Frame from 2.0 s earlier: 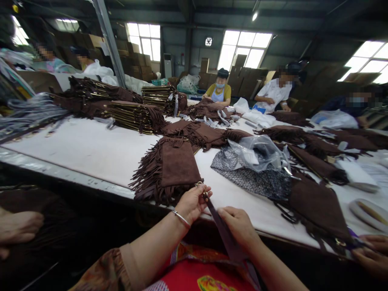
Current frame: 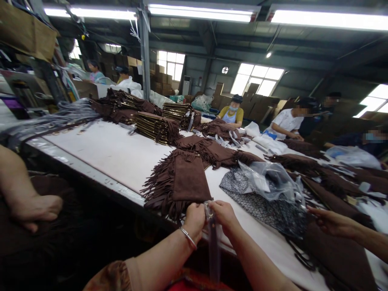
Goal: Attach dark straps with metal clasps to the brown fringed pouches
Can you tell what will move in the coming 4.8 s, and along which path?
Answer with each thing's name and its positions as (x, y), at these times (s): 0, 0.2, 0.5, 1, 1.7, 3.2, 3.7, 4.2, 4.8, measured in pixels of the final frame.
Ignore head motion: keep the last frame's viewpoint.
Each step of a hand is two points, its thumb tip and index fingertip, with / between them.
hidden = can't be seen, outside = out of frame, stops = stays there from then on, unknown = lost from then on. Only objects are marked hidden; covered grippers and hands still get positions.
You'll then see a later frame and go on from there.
dark strap with metal clasp: (212, 236) (211, 237) (201, 241) (193, 241) (192, 231) hidden hidden (198, 226) (198, 228)
long clear plastic sleeve: (213, 247) (212, 248) (199, 254) (190, 249) (190, 228) hidden hidden (200, 222) (200, 223)
right hand: (209, 202)/(211, 210) (210, 199)/(210, 206) (211, 200)/(212, 205) (214, 206)/(211, 205) (200, 224)/(197, 223) (307, 199)/(311, 204) unknown

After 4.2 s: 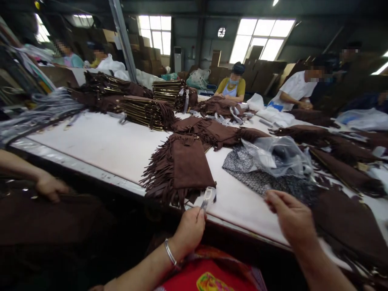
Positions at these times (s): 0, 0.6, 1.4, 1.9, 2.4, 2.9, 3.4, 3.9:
dark strap with metal clasp: (202, 212) (202, 212) (203, 213) (203, 216) (198, 229) (199, 228) (204, 232) (202, 231)
long clear plastic sleeve: (203, 207) (204, 208) (205, 208) (205, 210) (197, 235) (196, 238) (203, 240) (200, 239)
left hand: (204, 210)/(205, 222) (200, 216)/(202, 221) (200, 215)/(200, 220) (203, 213)/(203, 225) (205, 211)/(205, 218) (203, 211)/(201, 223) (212, 219)/(212, 227) (210, 221)/(210, 231)
right hand: (272, 199)/(269, 197) (205, 208)/(209, 220) (208, 212)/(209, 220) (207, 215)/(208, 219) (208, 210)/(207, 212) (202, 204)/(201, 207) (213, 209)/(202, 211) (221, 207)/(213, 208)

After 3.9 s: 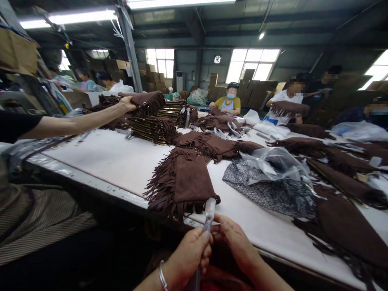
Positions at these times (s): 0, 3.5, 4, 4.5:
brown fringed pouch: (190, 179) (199, 175) stops
dark strap with metal clasp: (204, 241) (187, 207) hidden hidden
long clear plastic sleeve: (202, 249) (195, 204) hidden hidden
small clear plastic bag: hidden (223, 214) (215, 209) (215, 217)
left hand: (211, 230)/(211, 241) (213, 212)/(211, 212) unknown
right hand: (221, 217)/(213, 218) (233, 204)/(230, 204) (219, 206)/(220, 211) (226, 223)/(223, 225)

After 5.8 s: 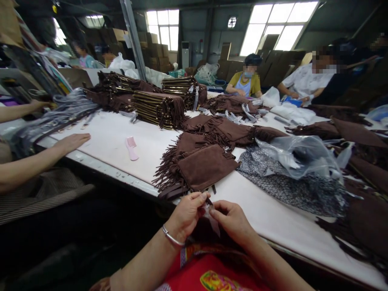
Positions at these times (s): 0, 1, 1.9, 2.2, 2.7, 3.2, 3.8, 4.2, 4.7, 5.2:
brown fringed pouch: (206, 167) (198, 163) (196, 166) (198, 166) (199, 164) (199, 166) (199, 167) (202, 167) stops
small clear plastic bag: (213, 220) (196, 216) (210, 203) (212, 204) (205, 205) (205, 208) (208, 210) (211, 210) stops
left hand: (208, 195)/(209, 196) (192, 181)/(194, 182) (200, 191)/(202, 196) (203, 194)/(203, 202) (197, 189)/(199, 191) (199, 191)/(201, 193) (204, 193)/(204, 195) (206, 194)/(205, 197) stops
right hand: (211, 211)/(208, 210) (203, 214)/(196, 204) (212, 195)/(218, 182) (218, 191)/(219, 185) (237, 201)/(235, 203) (230, 201)/(236, 208) (228, 200)/(228, 205) (237, 200)/(237, 212) (237, 212)/(240, 217) (238, 214)/(237, 216)

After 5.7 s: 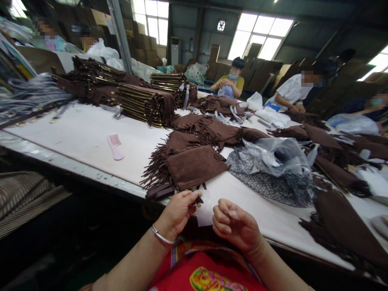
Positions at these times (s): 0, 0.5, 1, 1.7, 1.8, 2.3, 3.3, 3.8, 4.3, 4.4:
small clear plastic bag: (205, 209) (204, 209) (203, 208) (208, 212) (208, 214) (208, 220) (208, 222) (201, 212) (193, 210) (194, 209)
left hand: (201, 193)/(200, 196) (200, 193)/(199, 197) (200, 193)/(199, 196) (201, 196)/(199, 199) (200, 195)/(198, 198) (201, 193)/(199, 198) (197, 205)/(200, 206) (197, 207)/(197, 209) unknown
right hand: (232, 215)/(231, 217) (229, 216)/(228, 216) (227, 214)/(225, 213) (207, 198)/(205, 203) (207, 202)/(207, 206) (208, 212)/(208, 216) (204, 205)/(205, 213) (195, 196)/(196, 203) (187, 193)/(188, 198) (188, 193)/(189, 197)

